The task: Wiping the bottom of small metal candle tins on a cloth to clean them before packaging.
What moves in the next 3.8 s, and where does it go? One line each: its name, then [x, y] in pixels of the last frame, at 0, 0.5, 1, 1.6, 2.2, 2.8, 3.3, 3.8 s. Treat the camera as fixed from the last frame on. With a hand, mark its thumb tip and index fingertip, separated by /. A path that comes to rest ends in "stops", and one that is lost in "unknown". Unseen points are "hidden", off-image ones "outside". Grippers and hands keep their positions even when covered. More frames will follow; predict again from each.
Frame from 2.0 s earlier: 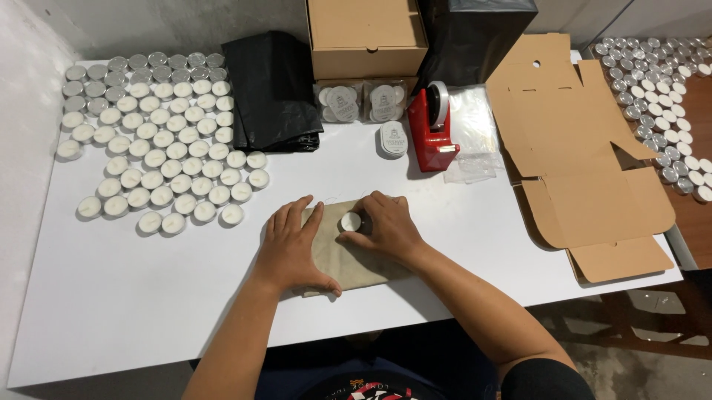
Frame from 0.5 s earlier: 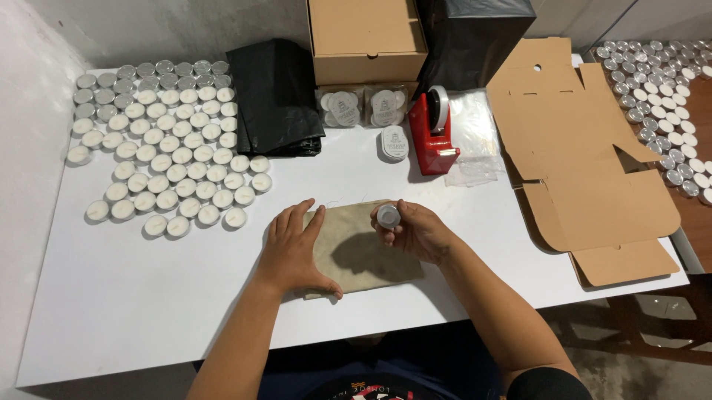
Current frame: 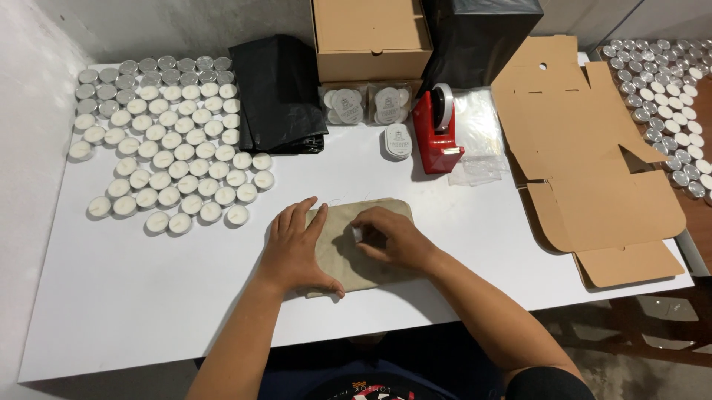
white tealight candle in metal tin: [357, 233] [354, 250] [352, 244] [351, 235] [352, 236] [352, 230] stops
right hand: [360, 247]/[354, 225] [354, 263]/[350, 241] [351, 255]/[348, 237] [356, 231]/[348, 225] [356, 235]/[347, 226] [352, 238]/[349, 221] [356, 230]/[348, 224] [358, 229]/[347, 219]

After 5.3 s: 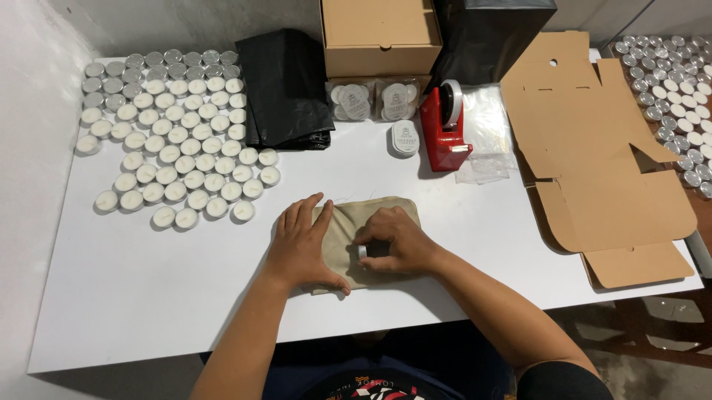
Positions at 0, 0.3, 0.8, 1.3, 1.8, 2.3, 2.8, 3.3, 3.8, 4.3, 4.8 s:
white tealight candle in metal tin: [362, 252] [361, 230] [364, 232] [365, 234] [362, 249] [365, 256] [501, 193] [504, 194] stops
white tealight candle in metal tin: [269, 176] [269, 176] [269, 176] [269, 176] [269, 176] [269, 176] [269, 176] [269, 176] [275, 178] [347, 225] [352, 236]
left hand: [355, 293]/[330, 205] [356, 294]/[330, 205] [356, 294]/[329, 205] [357, 293]/[330, 206] [356, 293]/[330, 206] [356, 294]/[329, 206] [353, 293]/[330, 207] [349, 266]/[324, 197] [292, 197]/[278, 186] [354, 237]/[349, 226] [362, 260]/[349, 208]
right hand: [357, 265]/[358, 246] [362, 231]/[357, 221] [365, 226]/[358, 224] [364, 232]/[357, 220] [358, 259]/[356, 242] [359, 270]/[360, 252] [490, 198]/[501, 181] [449, 201]/[456, 182] [407, 226]/[406, 207] [388, 248]/[374, 230] [379, 238]/[374, 214]

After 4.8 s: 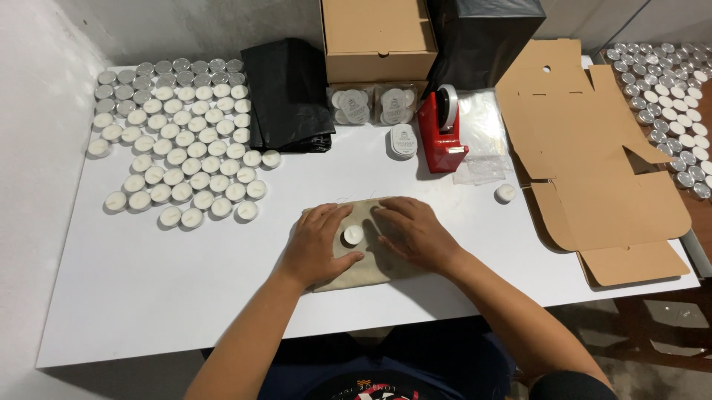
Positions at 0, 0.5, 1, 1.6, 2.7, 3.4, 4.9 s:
left hand: [362, 257]/[350, 207] [356, 261]/[339, 194] stops
right hand: [379, 237]/[374, 214] [346, 244]/[356, 224] [343, 245]/[357, 226] [342, 256]/[351, 219] [350, 253]/[349, 225] [343, 245]/[357, 228] [342, 246]/[355, 228]

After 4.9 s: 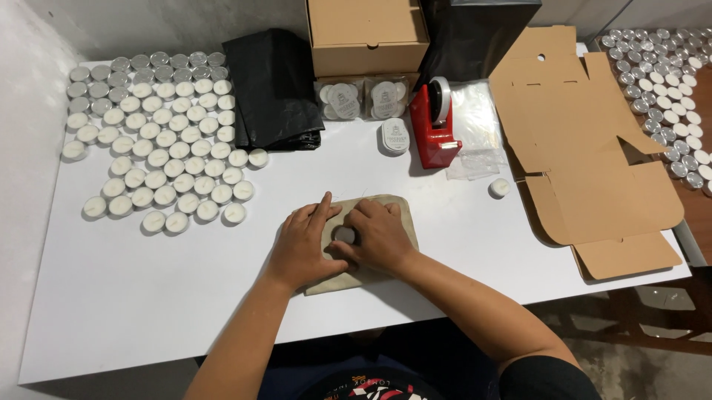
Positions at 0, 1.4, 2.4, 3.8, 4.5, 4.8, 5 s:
right hand: [335, 247]/[348, 227] [343, 247]/[342, 230] [344, 250]/[340, 230] [335, 254]/[346, 217] [349, 245]/[349, 227] [337, 253]/[352, 220] [350, 246]/[347, 230]

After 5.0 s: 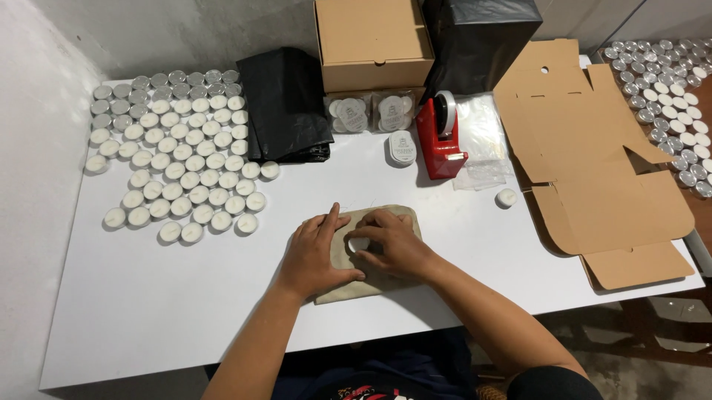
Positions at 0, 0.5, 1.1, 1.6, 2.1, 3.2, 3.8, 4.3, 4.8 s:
white tealight candle in metal tin: [358, 243] [357, 245] [357, 244] [356, 244] [356, 241] [489, 197] stops
right hand: [358, 255]/[355, 239] [355, 257]/[349, 236] [353, 258]/[355, 238] [352, 259]/[357, 238] [348, 257]/[360, 237] [482, 202]/[494, 195] [490, 205]/[516, 193] [503, 202]/[508, 193] [501, 209]/[498, 195]

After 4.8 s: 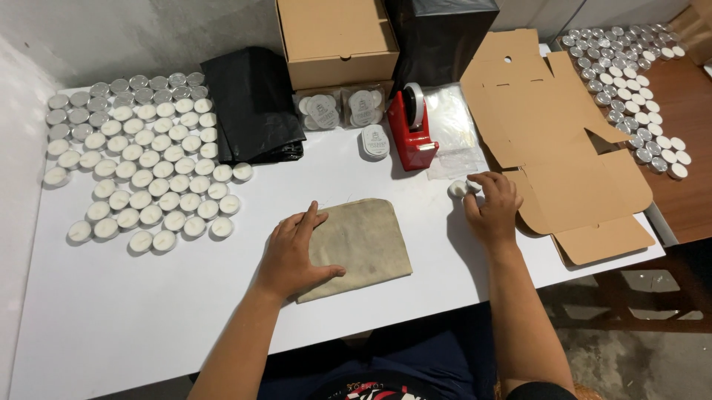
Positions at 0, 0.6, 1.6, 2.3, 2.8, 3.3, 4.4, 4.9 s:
white tealight candle in metal tin: [221, 228] [221, 228] [221, 228] [341, 243] stops
left hand: [348, 272]/[316, 203] [234, 226]/[226, 226] [344, 275]/[325, 223] [342, 276]/[320, 212] stops
right hand: [473, 196]/[469, 182] [369, 234]/[364, 215] [363, 235]/[357, 218] [339, 260]/[332, 229] [337, 256]/[332, 235] [338, 254]/[332, 237] [331, 258]/[337, 238] [333, 259]/[338, 236]

